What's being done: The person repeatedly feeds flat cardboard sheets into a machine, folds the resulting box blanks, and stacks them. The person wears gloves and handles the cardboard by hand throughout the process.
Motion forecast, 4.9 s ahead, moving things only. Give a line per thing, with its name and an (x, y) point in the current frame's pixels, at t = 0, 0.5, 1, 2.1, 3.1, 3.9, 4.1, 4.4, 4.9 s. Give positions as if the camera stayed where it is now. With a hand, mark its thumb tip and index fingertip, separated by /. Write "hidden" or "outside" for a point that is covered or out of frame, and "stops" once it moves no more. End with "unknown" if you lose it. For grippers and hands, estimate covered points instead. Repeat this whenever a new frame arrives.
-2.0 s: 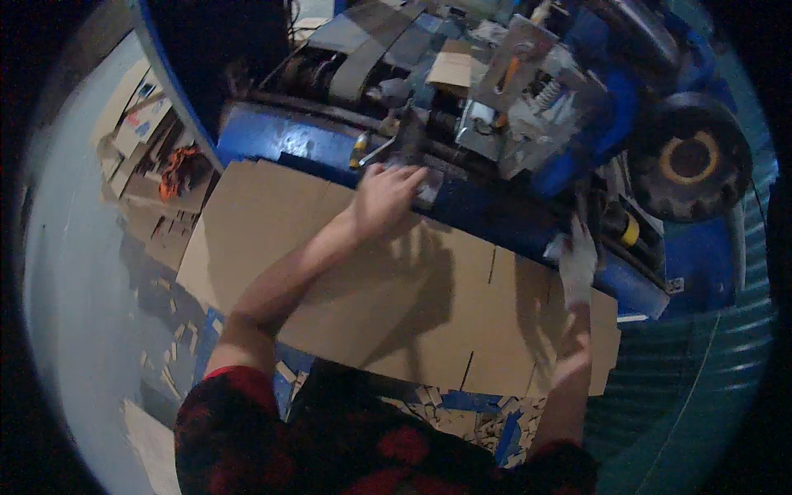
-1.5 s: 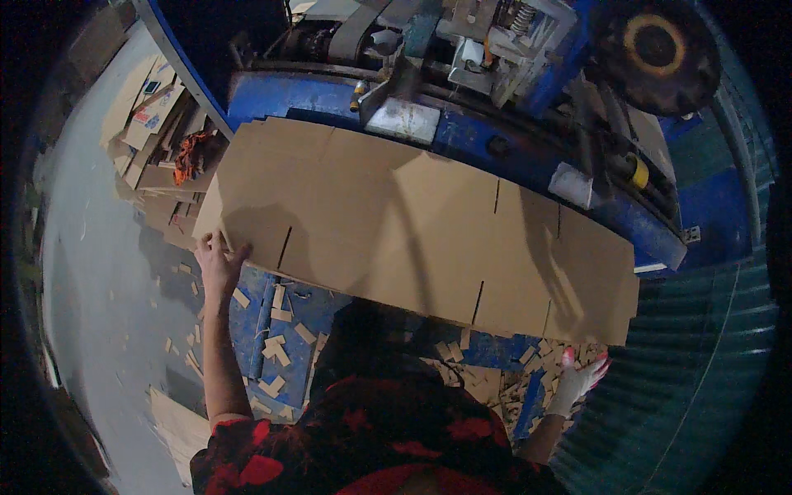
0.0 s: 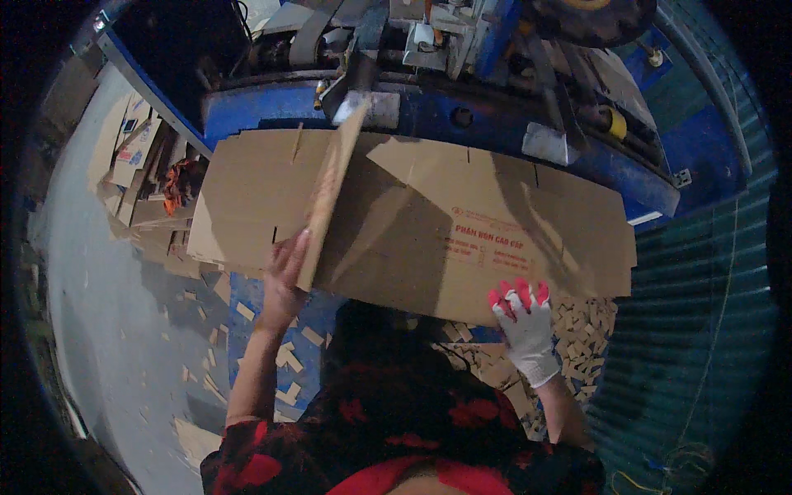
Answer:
brown cardboard box blank: (427, 229) (449, 134) (427, 47) hidden hidden hidden hidden hidden hidden
brown cardboard box blank: (254, 204) (254, 204) (254, 204) (370, 230) (446, 131) (400, 23) (362, 1) hidden hidden
brown cardboard box blank: hidden hidden hidden hidden (397, 241) (397, 241) (397, 241) (389, 238) (399, 215)
left hand: (300, 265)/(303, 232) (368, 161)/(376, 129) (406, 65)/(404, 48) (236, 257)/(206, 251) (353, 164)/(360, 132) (407, 68)/(407, 51) (351, 136)/(358, 110) (229, 248)/(208, 235) (229, 253)/(208, 247)
right hand: (507, 324)/(503, 298) (542, 213)/(528, 193) (552, 118)/(550, 104) (621, 315)/(623, 310) (536, 223)/(521, 205) (554, 108)/(553, 98) (572, 150)/(576, 128) (610, 286)/(621, 284) (598, 290)/(605, 279)

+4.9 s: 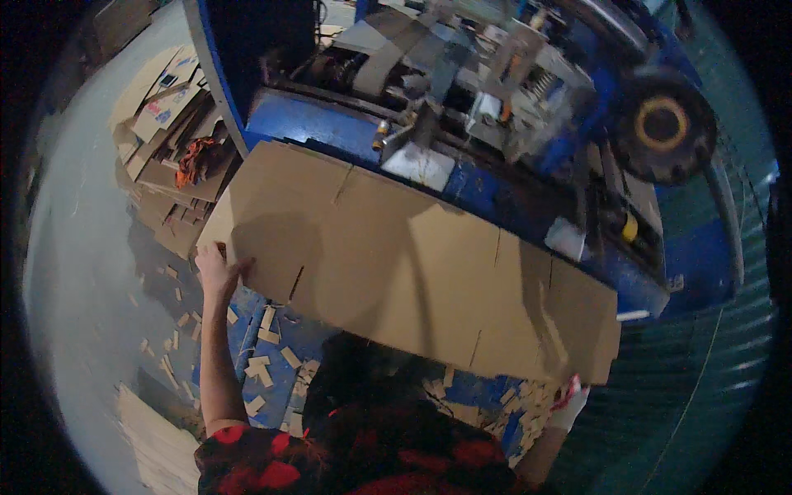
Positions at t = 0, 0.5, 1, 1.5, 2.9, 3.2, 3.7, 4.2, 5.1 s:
brown cardboard box blank: (408, 266) (443, 265) (434, 279) (465, 237) hidden hidden hidden hidden hidden
brown cardboard box blank: hidden (416, 343) (416, 343) (416, 343) (412, 281) (438, 292) (445, 288) (491, 209) hidden
brown cardboard box blank: hidden hidden hidden hidden hidden hidden (285, 225) (285, 225) (417, 265)
left hand: (240, 259)/(219, 244) (272, 242)/(275, 225) (330, 308)/(349, 277) (384, 237)/(404, 211) (257, 264)/(227, 246) (234, 244)/(208, 235) (332, 291)/(350, 264) (400, 208)/(417, 183) (259, 236)/(239, 217)
right hand: (578, 377)/(586, 367) (569, 371)/(571, 380) (502, 395)/(509, 381) (525, 339)/(522, 322) (570, 397)/(583, 409) (592, 399)/(602, 399) (488, 380)/(485, 362) (536, 298)/(526, 279) (548, 344)/(575, 324)

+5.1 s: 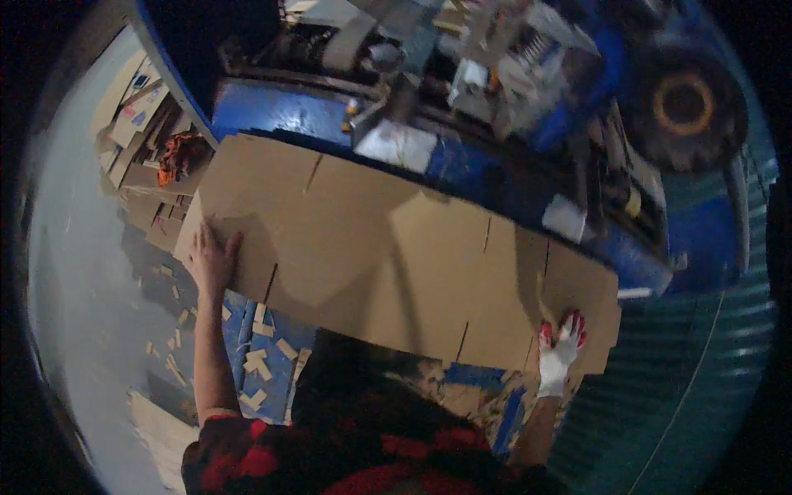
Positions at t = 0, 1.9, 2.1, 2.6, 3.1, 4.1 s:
brown cardboard box blank: (396, 262) (488, 180) (477, 114) outside hidden hidden
left hand: (235, 236)/(214, 218) (381, 183)/(399, 153) (426, 114)/(429, 93) (307, 113)/(322, 78) unknown
right hand: (547, 329)/(575, 309) (532, 262)/(526, 242) (548, 189)/(541, 167) (503, 295)/(519, 266) (496, 292)/(513, 265) (500, 284)/(520, 262)

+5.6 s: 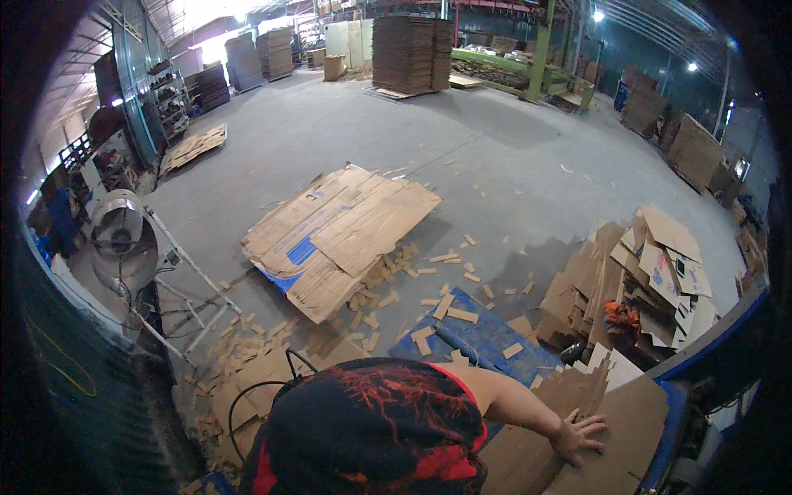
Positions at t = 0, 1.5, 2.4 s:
brown cardboard box blank: (600, 445) (600, 445) outside
left hand: (570, 472)/(597, 452) (558, 448)/(587, 433) (616, 372)/(625, 364)
right hand: (552, 488)/(568, 489) outside outside

